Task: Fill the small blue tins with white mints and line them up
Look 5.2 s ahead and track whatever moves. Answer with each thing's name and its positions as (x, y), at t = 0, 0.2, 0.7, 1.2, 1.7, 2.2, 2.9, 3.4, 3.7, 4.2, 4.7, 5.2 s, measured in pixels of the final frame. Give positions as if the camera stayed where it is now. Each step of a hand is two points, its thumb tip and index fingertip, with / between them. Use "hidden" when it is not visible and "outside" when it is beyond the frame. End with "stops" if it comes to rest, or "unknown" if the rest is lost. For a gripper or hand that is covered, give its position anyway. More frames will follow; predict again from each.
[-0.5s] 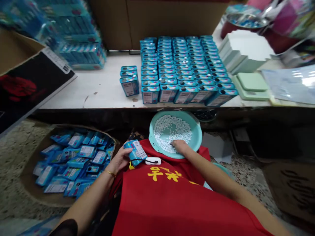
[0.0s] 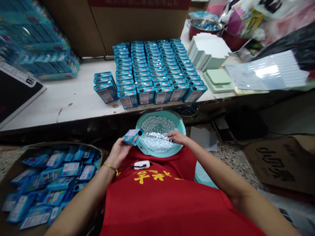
small blue tin: (132, 137) (138, 131) (148, 133) (146, 132) (139, 132) (142, 130) (143, 131) (141, 129) stops
narrow metal scoop: (157, 136) (162, 130) (162, 125) (167, 117) (164, 123) (161, 128) (163, 128) (161, 130) (160, 131) (154, 127) (155, 137) (158, 137)
left hand: (126, 138)/(128, 133) (133, 133)/(134, 128) (146, 136)/(143, 125) (145, 136)/(144, 129) (140, 135)/(138, 130) (143, 133)/(142, 126) (141, 135)/(139, 128) (141, 133)/(138, 127) (141, 133)/(139, 127) (144, 134)/(144, 127) (140, 136)/(138, 129) (139, 135)/(136, 128)
right hand: (168, 140)/(163, 140) (171, 134)/(166, 134) (167, 123)/(165, 122) (175, 119)/(172, 119) (163, 143)/(160, 145) (171, 130)/(165, 131) (172, 129)/(169, 129) (165, 143)/(161, 143) (168, 133)/(164, 134) (163, 124)/(161, 124) (161, 140)/(158, 140) (168, 139)/(163, 138)

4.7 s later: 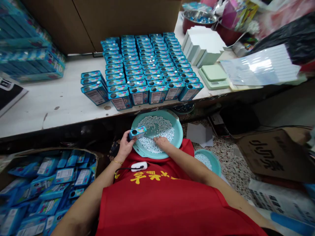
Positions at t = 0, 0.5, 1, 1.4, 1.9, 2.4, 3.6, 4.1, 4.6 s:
small blue tin: (137, 132) (135, 132) (138, 135) (138, 135) (130, 135) (137, 134) (95, 102) (96, 100) (96, 100)
narrow metal scoop: (152, 138) (154, 138) (149, 133) (162, 130) (151, 143) hidden (149, 135) (151, 133) (151, 143)
left hand: (136, 139)/(133, 132) (134, 138)/(131, 131) (139, 138)/(139, 131) (135, 139)/(134, 132) (130, 140)/(126, 133) (137, 139)/(137, 132) (97, 106)/(92, 101) (80, 175)/(76, 173) (97, 169)/(93, 170)
right hand: (158, 141)/(155, 140) (165, 140)/(159, 139) (158, 132)/(156, 131) (172, 130)/(168, 131) (157, 145)/(154, 145) unknown

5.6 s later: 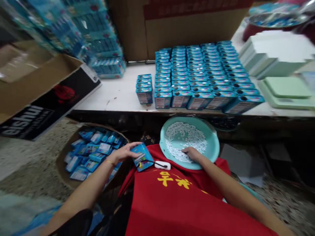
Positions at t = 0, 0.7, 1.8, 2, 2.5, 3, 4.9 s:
small blue tin: (142, 157) (166, 130) (170, 134) (165, 135) (162, 132) (164, 132) (165, 135)
narrow metal scoop: (183, 137) (190, 138) (196, 134) (193, 128) (191, 131) (189, 134) (187, 135)
left hand: (138, 156)/(142, 143) (164, 130)/(166, 129) (171, 138)/(172, 131) (168, 137)/(167, 131) stops
right hand: (185, 152)/(181, 153) (202, 142)/(192, 139) (210, 132)/(206, 135) (204, 133)/(200, 133) (190, 152)/(184, 152) (201, 138)/(194, 137) (200, 136)/(193, 136)

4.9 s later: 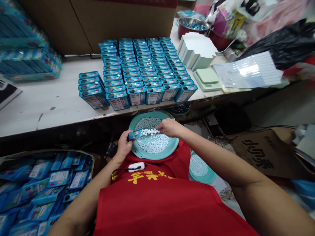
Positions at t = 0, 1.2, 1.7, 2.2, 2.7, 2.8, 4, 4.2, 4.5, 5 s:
small blue tin: (135, 135) (132, 136) (130, 136) (135, 138) (94, 122) (88, 119) (93, 105) stops
small blue tin: hidden hidden hidden hidden hidden hidden hidden (67, 165) (54, 167) (108, 159)
narrow metal scoop: (152, 132) (149, 142) (155, 140) (153, 135) (151, 131) (152, 132) (155, 135) (154, 141) (152, 140) (161, 125)
left hand: (134, 139)/(133, 132) (134, 141)/(130, 133) (130, 140)/(127, 134) (133, 142)/(132, 135) (101, 127)/(92, 123) (98, 124)/(88, 121) (75, 166)/(60, 165) (74, 165)/(64, 161) (55, 173)/(54, 168) (103, 166)/(105, 156)
right hand: (162, 130)/(157, 131) (157, 142)/(154, 142) (164, 141)/(159, 140) unknown

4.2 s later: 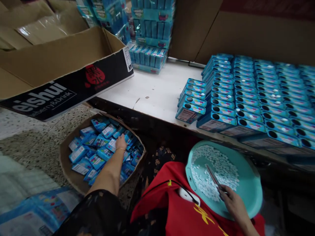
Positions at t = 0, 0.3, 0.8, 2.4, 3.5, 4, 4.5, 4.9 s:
small blue tin: (125, 138) (124, 137) (173, 169) (203, 160) (201, 164) (202, 162) (208, 164) (208, 162)
narrow metal scoop: (214, 178) (215, 177) (236, 168) (235, 175) hidden (225, 183) (236, 178) (245, 173)
left hand: (129, 142)/(124, 134) (124, 143)/(123, 138) (170, 174)/(169, 161) (203, 167)/(202, 156) (200, 176)/(195, 157) (199, 168)/(197, 157) (206, 170)/(210, 162) (203, 167)/(203, 157)
right hand: (219, 188)/(217, 187) (215, 186)/(213, 183) (245, 183)/(238, 179) (255, 188)/(243, 183) unknown

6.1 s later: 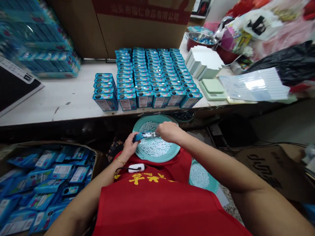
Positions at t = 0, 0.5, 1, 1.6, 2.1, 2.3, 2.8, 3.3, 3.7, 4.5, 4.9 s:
small blue tin: (139, 136) (139, 135) (139, 135) (140, 137) (142, 136) (140, 134) (134, 134) (138, 137) (137, 137) (114, 119) (100, 108)
narrow metal scoop: (150, 135) (156, 137) (155, 145) (152, 135) (166, 132) (164, 136) (154, 148) (155, 143) (157, 139) (159, 138) (154, 144)
left hand: (139, 141)/(139, 134) (136, 141)/(134, 134) (137, 140)/(134, 133) (140, 142)/(140, 134) (137, 141)/(137, 134) (136, 140)/(136, 132) (132, 141)/(129, 134) (138, 142)/(138, 135) (135, 142)/(135, 134) unknown
right hand: (160, 133)/(157, 133) (164, 139)/(160, 138) (165, 148)/(159, 147) (165, 135)/(160, 137) (177, 135)/(171, 136) (173, 139)/(168, 139) (158, 149)/(157, 149) unknown

